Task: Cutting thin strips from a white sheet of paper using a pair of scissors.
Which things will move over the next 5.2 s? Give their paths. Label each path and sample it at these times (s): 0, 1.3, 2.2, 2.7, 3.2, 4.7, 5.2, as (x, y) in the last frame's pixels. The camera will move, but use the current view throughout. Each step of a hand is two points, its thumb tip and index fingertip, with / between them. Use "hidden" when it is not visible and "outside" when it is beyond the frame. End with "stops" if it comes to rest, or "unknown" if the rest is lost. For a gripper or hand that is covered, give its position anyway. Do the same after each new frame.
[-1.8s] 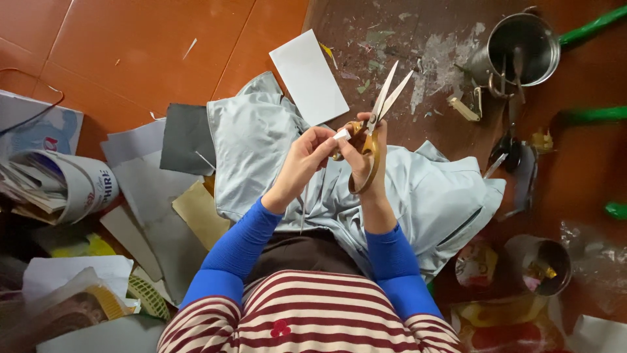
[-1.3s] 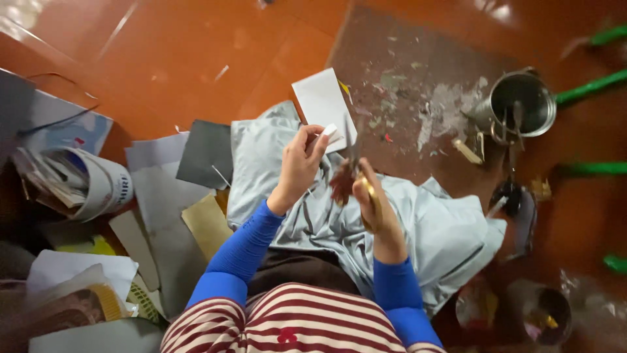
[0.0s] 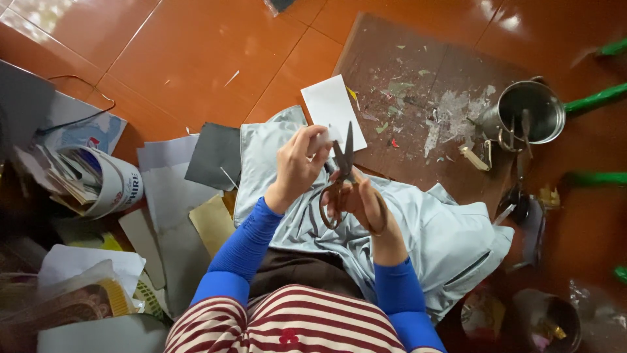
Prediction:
gold-handled scissors: (347, 178) (385, 160) (391, 157) (323, 179) (323, 178) (337, 178) (339, 179)
white paper strip bundle: (324, 137) (353, 165) (310, 122) (295, 108) (298, 113) (319, 114) (322, 133)
left hand: (325, 141)/(320, 129) (344, 166)/(345, 159) (314, 138)/(325, 140) (288, 91)/(304, 86) (290, 96)/(306, 93) (313, 105)/(331, 111) (316, 103)/(333, 110)
right hand: (370, 180)/(333, 175) (357, 168)/(373, 152) (376, 165)/(383, 148) (312, 196)/(313, 170) (312, 195)/(315, 174) (324, 186)/(327, 172) (325, 187)/(330, 176)

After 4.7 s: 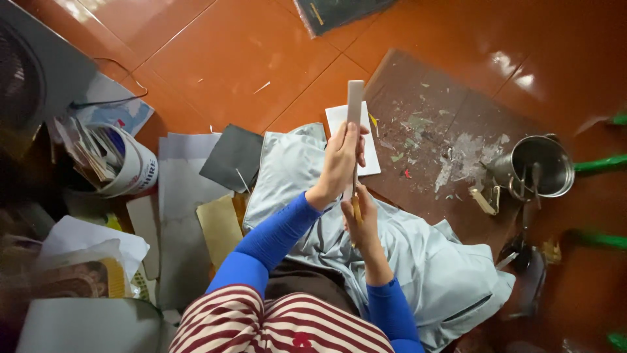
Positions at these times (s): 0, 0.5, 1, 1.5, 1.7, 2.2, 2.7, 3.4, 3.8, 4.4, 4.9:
gold-handled scissors: (356, 194) (357, 196) (356, 195) (362, 195) (365, 192) (364, 192) (376, 185) (362, 191) (352, 195) stops
white paper strip bundle: (354, 132) (353, 150) (352, 167) (361, 174) (362, 177) (361, 177) (370, 167) (370, 138) (349, 96) (350, 123) (352, 146)
left hand: (350, 123)/(364, 132) (353, 121)/(367, 131) (353, 124)/(366, 135) (361, 138)/(361, 141) (364, 145)/(364, 147) (362, 145)/(363, 147) (372, 164)/(371, 167) (356, 115)/(365, 128) (345, 98)/(357, 108) (345, 116)/(354, 127) (349, 125)/(356, 139)
right hand: (343, 199)/(347, 188) (343, 201)/(348, 192) (343, 199)/(349, 192) (347, 198)/(355, 185) (349, 194)/(356, 184) (350, 192)/(356, 183) (365, 190)/(366, 181) (363, 206)/(349, 182) (349, 209)/(341, 184) (335, 205)/(341, 196) (336, 200)/(341, 193)

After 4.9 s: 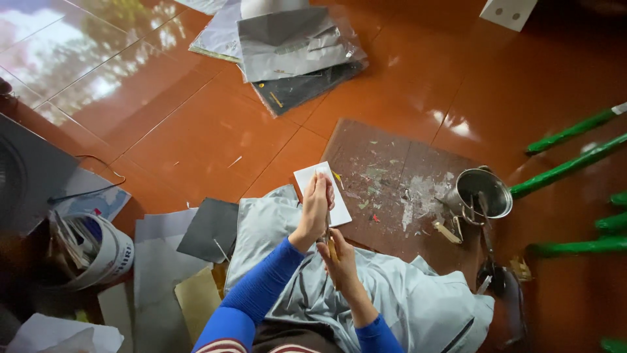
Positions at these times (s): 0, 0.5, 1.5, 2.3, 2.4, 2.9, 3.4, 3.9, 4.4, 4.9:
gold-handled scissors: (329, 240) (331, 243) (339, 240) (334, 236) (335, 235) (336, 229) (340, 229) (339, 231) (368, 228) (402, 218)
white paper strip bundle: (325, 191) (327, 197) (333, 201) (329, 208) (328, 206) (333, 214) (340, 219) (339, 217) (323, 179) (369, 220)
left hand: (321, 174)/(329, 185) (322, 178)/(330, 191) (327, 175)/(334, 190) (322, 173)/(319, 172) (321, 173)/(320, 172) (324, 178)/(326, 180) (332, 184)/(333, 186) (330, 186)/(332, 189) (300, 161)/(302, 162) (363, 218)/(366, 215)
right hand: (317, 243)/(321, 235) (318, 245)/(324, 237) (324, 243)/(331, 229) (320, 239)/(328, 228) (322, 238)/(328, 226) (323, 233)/(327, 226) (325, 234)/(330, 225) (327, 235)/(334, 230) (356, 229)/(366, 217) (380, 222)/(394, 208)

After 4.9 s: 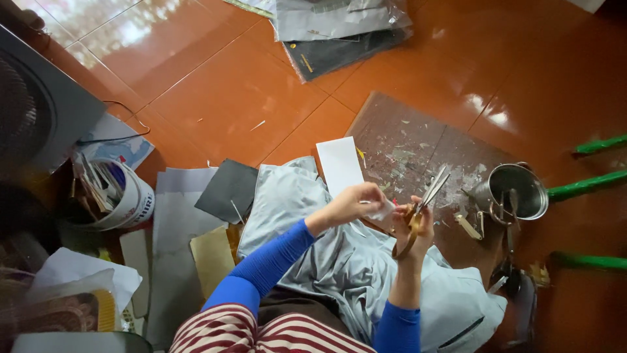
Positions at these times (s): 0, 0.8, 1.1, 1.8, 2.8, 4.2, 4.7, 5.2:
gold-handled scissors: (419, 209) (450, 225) (431, 228) (410, 230) (397, 221) (388, 230) (389, 221) (404, 213)
white paper sheet: (341, 168) (341, 168) (341, 168) (341, 168) (367, 202) (367, 214) (363, 205) (377, 187)
white paper strip bundle: (384, 208) (392, 219) (315, 111) (254, 145) stops
left hand: (379, 205)/(382, 202) (369, 231)/(374, 228) (304, 140)/(304, 133) (306, 151)/(296, 147) (353, 194)/(358, 185) (340, 197)/(352, 202) (350, 207)/(353, 204) (357, 215)/(360, 219)
right hand: (396, 211)/(413, 198) (436, 220)/(446, 212) (421, 224)/(428, 219) (401, 228)/(404, 223) (380, 224)/(389, 213) (373, 231)/(382, 221) (372, 226)/(383, 215) (385, 212)/(397, 204)

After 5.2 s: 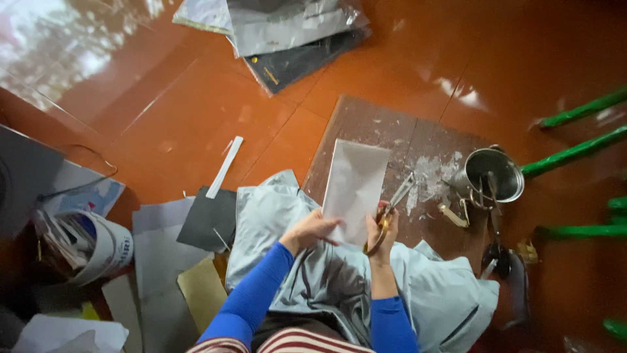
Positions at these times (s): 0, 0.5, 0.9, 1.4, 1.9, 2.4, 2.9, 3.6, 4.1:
gold-handled scissors: (387, 212) (376, 210) (343, 216) (340, 212) (341, 209) (340, 206) (345, 206) (354, 203) (356, 200)
white paper sheet: (354, 191) (300, 135) (295, 120) (308, 128) (311, 131) (313, 126) (323, 139) (341, 159) (340, 169)
left hand: (341, 220)/(345, 222) (307, 184)/(311, 177) (302, 174)/(306, 168) (309, 180)/(313, 176) (311, 181)/(314, 178) (310, 178)/(313, 175) (317, 186)/(321, 183) (327, 204)/(326, 205) (324, 212)/(322, 214)
right hand: (368, 214)/(380, 204) (363, 212)/(369, 203) (334, 222)/(335, 209) (329, 218)/(332, 205) (330, 214)/(333, 204) (330, 213)/(332, 206) (335, 208)/(336, 206) (349, 201)/(345, 203) (350, 201)/(347, 200)

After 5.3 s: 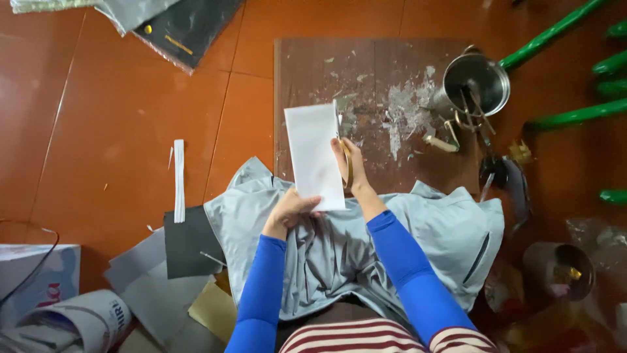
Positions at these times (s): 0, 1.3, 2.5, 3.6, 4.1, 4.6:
gold-handled scissors: (342, 145) (414, 157) (390, 162) (373, 184) (363, 169) (380, 155)
white paper sheet: (315, 157) (390, 161) (416, 152) stops
white paper strip: hidden (333, 160) (368, 172) (327, 161) (331, 158) (339, 161)
left hand: (319, 198)/(322, 188) (334, 140)/(317, 135) (364, 179)/(368, 175) (329, 167)/(334, 170) (342, 166)/(332, 164) (334, 162)/(335, 160)
right hand: (332, 140)/(333, 149) (402, 162)/(418, 149) (369, 172)/(377, 151) (374, 206)/(356, 176) (351, 179)/(364, 155) (358, 169)/(368, 146)

